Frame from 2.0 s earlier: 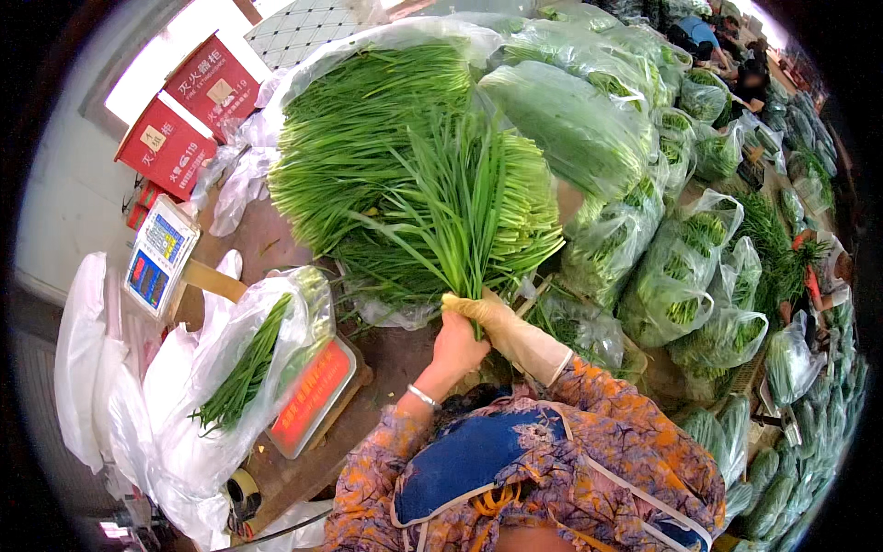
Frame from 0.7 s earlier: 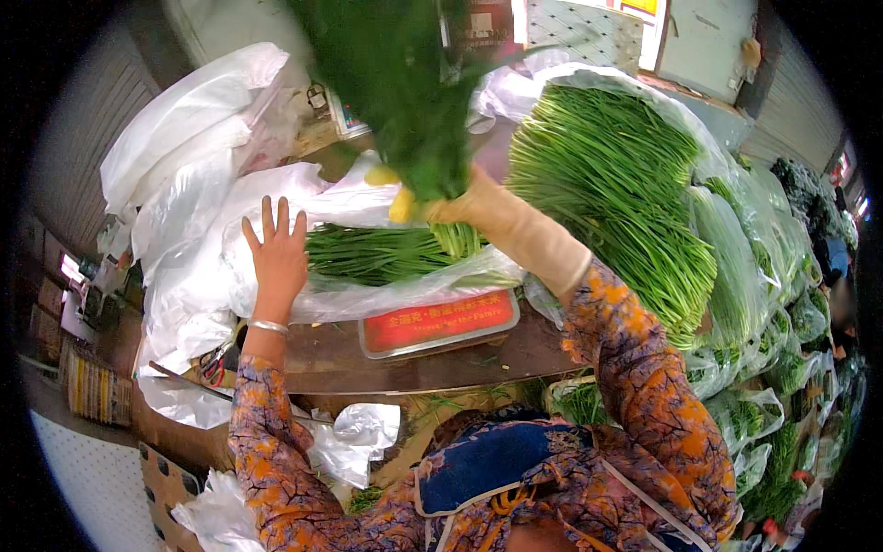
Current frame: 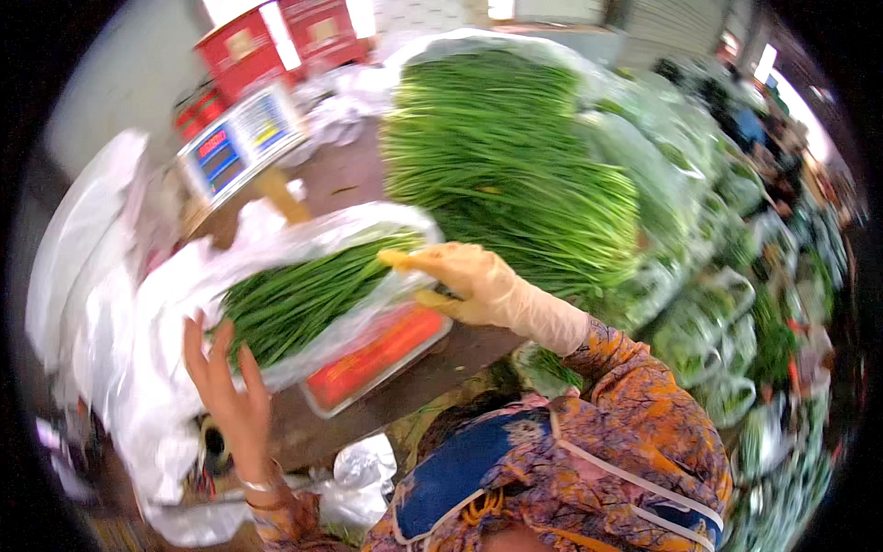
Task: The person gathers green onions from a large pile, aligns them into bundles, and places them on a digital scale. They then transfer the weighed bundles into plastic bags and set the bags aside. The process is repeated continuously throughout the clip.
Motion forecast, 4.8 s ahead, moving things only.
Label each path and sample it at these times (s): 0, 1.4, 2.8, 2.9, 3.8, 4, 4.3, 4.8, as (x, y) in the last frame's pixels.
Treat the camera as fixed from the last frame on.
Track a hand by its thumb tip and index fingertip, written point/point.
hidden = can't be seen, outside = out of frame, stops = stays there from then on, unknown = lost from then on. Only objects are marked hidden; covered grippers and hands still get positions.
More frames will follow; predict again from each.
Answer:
bunch of green onions: hidden (533, 238) (508, 247) (508, 248) (599, 218) (633, 163) (535, 236) (536, 239)
left hand: (241, 350)/(230, 322) (532, 274)/(533, 278) (492, 268)/(504, 271) (493, 268)/(505, 271) (663, 273)/(633, 251) (695, 273)/(664, 228) (569, 327)/(537, 317) (553, 329)/(526, 300)
right hand: (431, 294)/(405, 246) (590, 260)/(590, 272) (551, 274)/(535, 294) (550, 270)/(532, 290) (668, 260)/(669, 228) (686, 258)/(668, 233) (568, 314)/(549, 317) (562, 307)/(543, 303)

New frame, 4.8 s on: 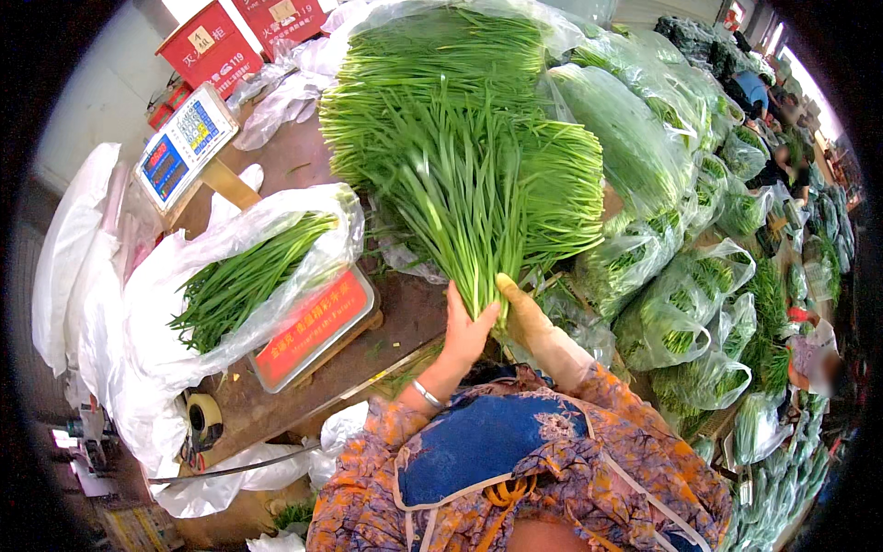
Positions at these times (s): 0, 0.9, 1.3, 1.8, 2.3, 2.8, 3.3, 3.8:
bunch of green onions: (469, 207) (467, 212) (462, 208) (468, 216) (467, 219) (467, 226) (462, 233) (430, 246)
left hand: (491, 305)/(461, 273) (466, 309)/(465, 282) (497, 307)/(501, 280) (476, 305)/(481, 284) (476, 307)/(475, 284) (478, 318)/(456, 317) (452, 307)/(432, 305) (433, 307)/(448, 304)
right hand: (500, 280)/(483, 276) (488, 290)/(495, 283) (579, 307)/(591, 296) (528, 279)/(547, 270) (478, 288)/(492, 296) (554, 293)/(559, 293) (515, 301)/(532, 296) (445, 359)/(452, 323)

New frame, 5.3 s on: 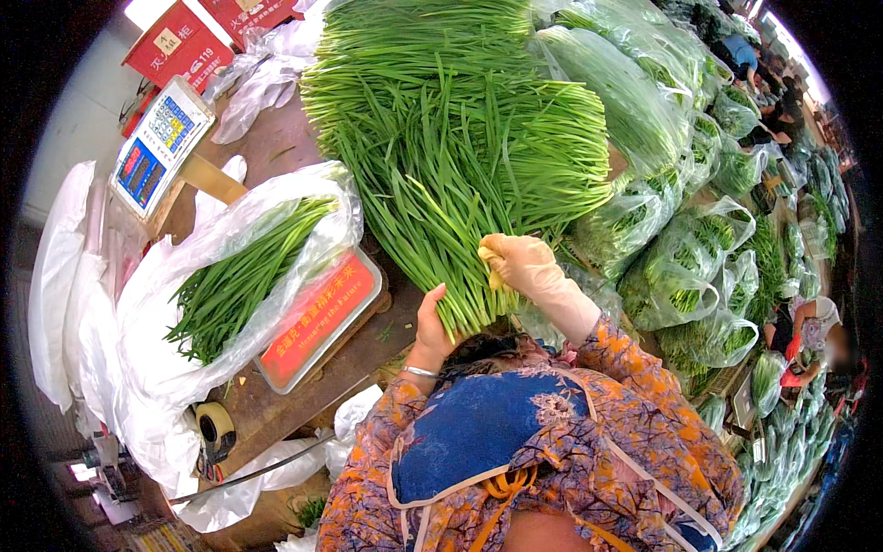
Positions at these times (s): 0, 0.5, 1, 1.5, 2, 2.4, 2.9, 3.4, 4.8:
bunch of green onions: (435, 228) (433, 227) (440, 224) (441, 223) (439, 224) (446, 224) (445, 225) (444, 224) (469, 190)
left hand: (441, 283)/(470, 276) (440, 284)/(469, 275) (473, 273)/(460, 260) (469, 276)/(465, 266) (479, 275)/(466, 262) (481, 276)/(466, 263) (480, 277)/(466, 265) (480, 278)/(467, 267) (508, 256)/(501, 244)
right hand: (480, 253)/(486, 253) (477, 232)/(491, 228) (466, 199)/(469, 199) (567, 270)/(569, 264) (487, 254)/(486, 247) (563, 298)/(577, 294) (509, 292)/(516, 289) (491, 286)/(504, 282) (544, 219)/(545, 208)

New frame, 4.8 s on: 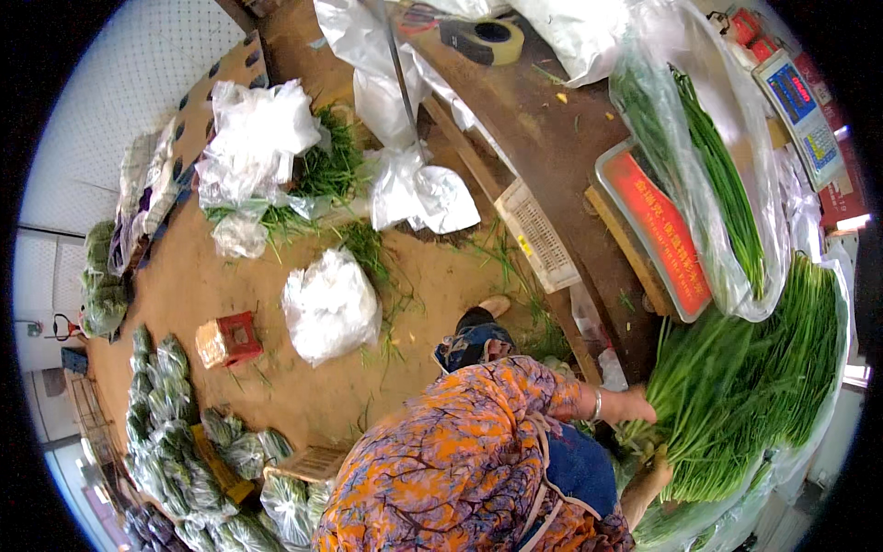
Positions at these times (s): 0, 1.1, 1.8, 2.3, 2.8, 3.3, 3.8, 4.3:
bunch of green onions: (704, 386) (671, 343) (687, 357) (697, 373) (759, 430) hidden (664, 45) (711, 124)
translucent white plastic bag: (701, 172) (701, 172) (701, 172) (701, 172) (701, 172) (701, 172) (734, 125) (707, 109)
left hand: (659, 421)/(657, 408) (627, 367)/(627, 375) (638, 370)/(630, 382) (631, 416)/(600, 412) (672, 481)/(707, 435) (646, 20)/outside outside outside
right hand: (664, 445)/(665, 442) (652, 401)/(624, 388) (642, 405)/(636, 375) (613, 424)/(627, 400) (688, 471)/(699, 435) (801, 295)/(821, 277) (736, 157)/(756, 123) (749, 237)/(772, 200)

